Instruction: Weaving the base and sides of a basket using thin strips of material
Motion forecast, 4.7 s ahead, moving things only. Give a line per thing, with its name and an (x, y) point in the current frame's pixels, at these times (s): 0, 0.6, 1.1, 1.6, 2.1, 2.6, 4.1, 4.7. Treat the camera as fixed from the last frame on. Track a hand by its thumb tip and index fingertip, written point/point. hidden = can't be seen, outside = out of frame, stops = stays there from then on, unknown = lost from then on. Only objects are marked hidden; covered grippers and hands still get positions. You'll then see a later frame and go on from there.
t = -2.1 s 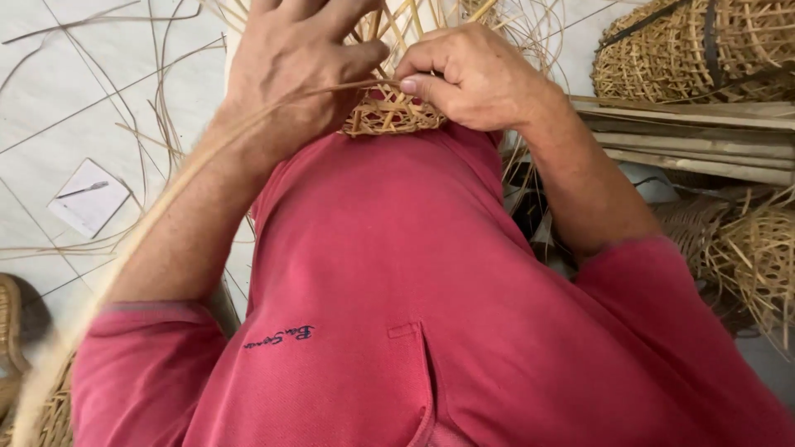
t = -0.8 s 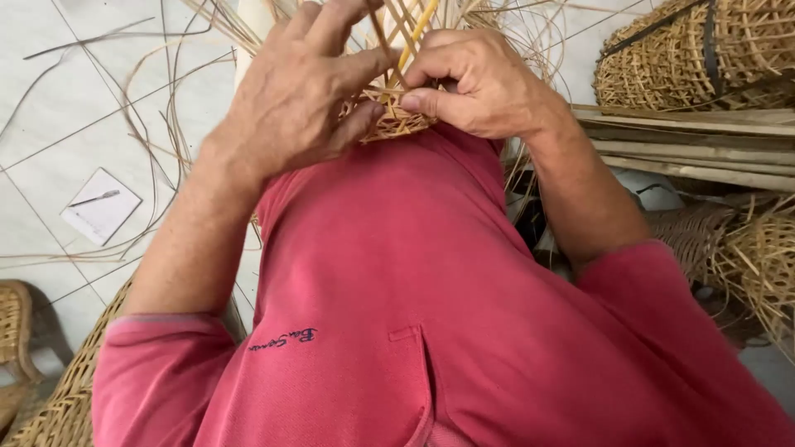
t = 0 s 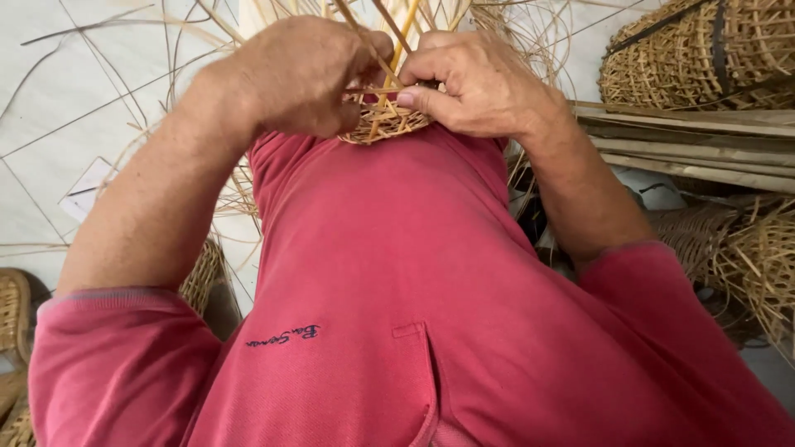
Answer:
partly woven basket: (385, 114) (387, 114) (389, 116) (386, 116) (393, 112) (401, 109) (400, 103) (394, 111)
long thin weaving strip: hidden hidden hidden (205, 148) (212, 145) (194, 144) (147, 134) (208, 158)
left hand: (353, 106)/(365, 84) (353, 93)/(354, 87) (377, 91)/(354, 98) (372, 91)/(388, 76) (379, 97)/(381, 94) (392, 116)/(389, 82) (376, 122)/(362, 108) (404, 73)/(412, 60)
right hand: (400, 98)/(409, 92) (397, 105)/(416, 100) (400, 106)/(407, 98) (390, 71)/(412, 70) (394, 76)/(417, 96) (415, 87)/(414, 85) (410, 87)/(411, 87) (402, 96)/(408, 98)

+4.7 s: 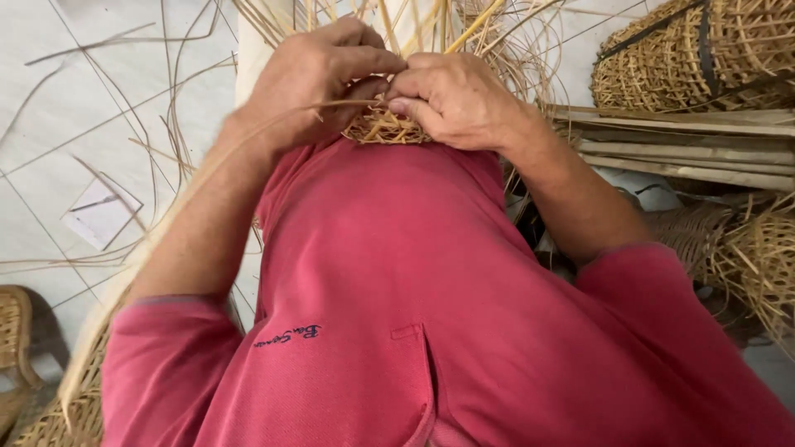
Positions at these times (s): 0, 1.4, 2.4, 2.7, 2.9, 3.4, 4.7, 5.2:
partly woven basket: (385, 118) (372, 118) (381, 118) (380, 117) (381, 115) (377, 115) (405, 106) (410, 33)
long thin weaving strip: (205, 168) (149, 174) (161, 258) (184, 263) (164, 156) (90, 182) (236, 150) hidden
left hand: (393, 82)/(400, 69) (396, 63)/(367, 81) (356, 75)/(334, 89) (270, 94)/(270, 123) (299, 167)/(291, 163) outside (376, 125)/(371, 97) (377, 139)/(386, 124)
right hand: (393, 104)/(398, 106) (386, 113)/(384, 116) (392, 108)/(393, 109) (396, 105)/(395, 111) (401, 99)/(403, 109) (398, 114)/(405, 116) (446, 119)/(460, 46) (500, 54)/(474, 46)

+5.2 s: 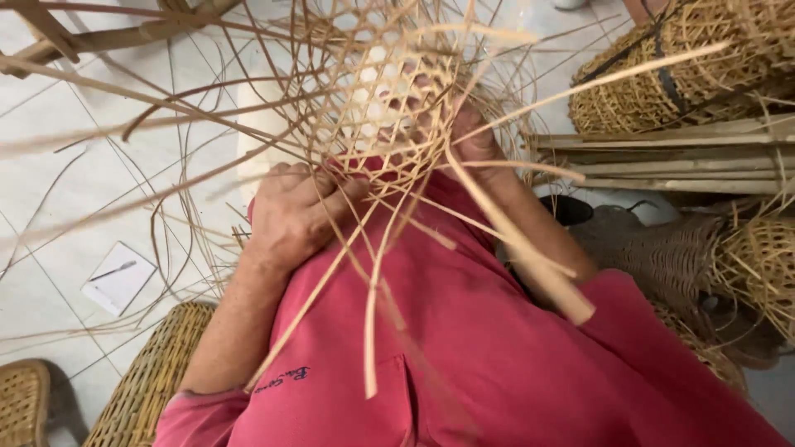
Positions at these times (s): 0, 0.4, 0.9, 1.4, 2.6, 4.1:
partly woven basket: (379, 109) (375, 109) (374, 115) (371, 129) (365, 166) (369, 175)
long thin weaving strip: hidden hidden hidden (178, 221) (207, 205) (225, 215)
left hand: (357, 201)/(364, 187) (337, 205)/(357, 193) (341, 207)/(360, 198) (352, 200)/(360, 196) (347, 158)/(353, 139) (367, 148)/(368, 148)
right hand: (462, 115)/(439, 110) (462, 138)/(453, 131) (444, 128)/(411, 85) (455, 133)/(417, 87) (369, 155)/(366, 143) (375, 159)/(381, 160)

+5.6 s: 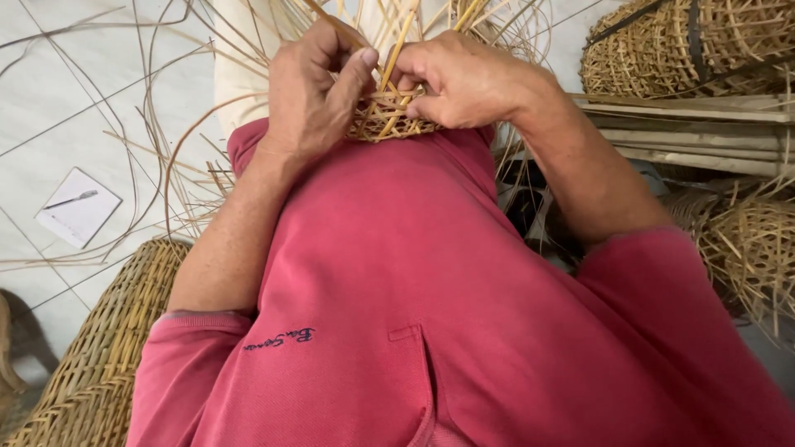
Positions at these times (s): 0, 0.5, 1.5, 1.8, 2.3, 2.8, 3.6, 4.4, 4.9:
partly woven basket: (390, 112) (393, 106) (393, 105) (394, 106) (381, 107) (376, 100) (353, 104) (364, 112) (360, 114)
long thin weaving strip: (199, 124) (185, 107) (154, 121) (163, 117) (176, 142) (147, 191) (111, 242) (132, 271) (139, 250)
left hand: (370, 51)/(362, 61) (373, 70)/(363, 67) (369, 85)/(340, 90) (373, 87)/(335, 96) (348, 133)/(340, 115) (381, 61)/(365, 45) (383, 31)/(331, 20) (329, 77)/(320, 85) (265, 178)/(260, 172)
right hand: (410, 114)/(406, 94) (408, 102)/(401, 97) (439, 68)/(430, 26) (429, 81)/(407, 75) (400, 84)/(396, 83) (411, 88)/(398, 99) (407, 105)/(387, 116) (385, 97)/(385, 90) (386, 96)/(373, 86)

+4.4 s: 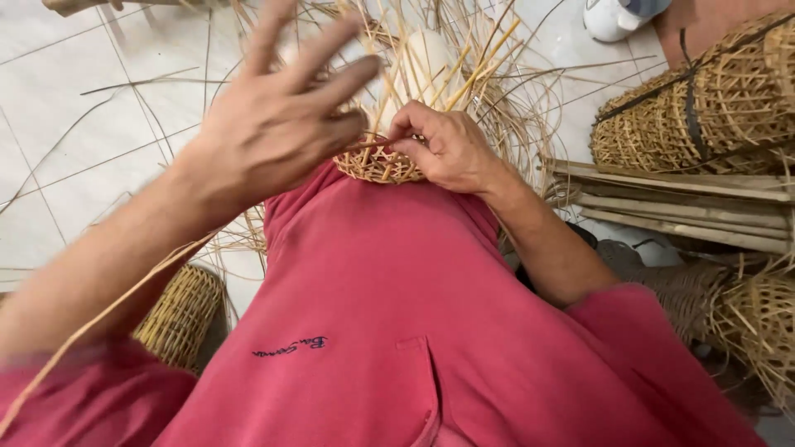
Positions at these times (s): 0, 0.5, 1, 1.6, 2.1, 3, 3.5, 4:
partly woven basket: (379, 155) (375, 157) (376, 158) (377, 152) (394, 155) (391, 162) (398, 165) (407, 163)
long thin weaving strip: (168, 263) (176, 248) (164, 178) (175, 222) (212, 178) (202, 187) (196, 192) (196, 202)
left hand: (351, 123)/(344, 129) (289, 199)/(286, 194) (254, 186)/(246, 196) (321, 80)/(322, 73) (382, 115)/(376, 94) (391, 139)/(384, 127) (383, 153)/(383, 143) (389, 151)/(390, 153)

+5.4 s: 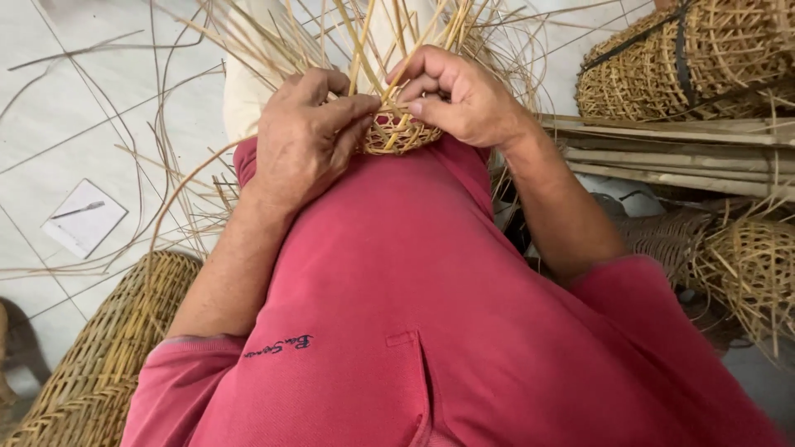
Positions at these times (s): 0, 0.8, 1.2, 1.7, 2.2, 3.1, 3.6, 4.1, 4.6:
partly woven basket: (397, 127) (385, 127) (389, 134) (390, 126) (374, 129) (365, 133) (370, 130) stops
long thin weaving strip: (193, 174) (174, 174) (170, 184) (179, 196) (188, 232) (156, 231) (181, 276) (206, 223) (194, 204)
left hand: (373, 117)/(375, 97) (379, 112)/(356, 110) (377, 120)/(357, 101) (358, 134)/(346, 128) (363, 99)/(365, 78) (350, 105)/(321, 90) (276, 75)/(292, 93) (185, 93)/(206, 112) (263, 220)/(253, 232)
right hand: (406, 108)/(394, 88) (391, 109)/(376, 77) (388, 122)/(394, 126) (388, 115)/(392, 121) (377, 117)/(389, 127) (370, 120)/(378, 129) (377, 122)/(378, 126) (379, 114)/(380, 121) (386, 108)/(392, 119)

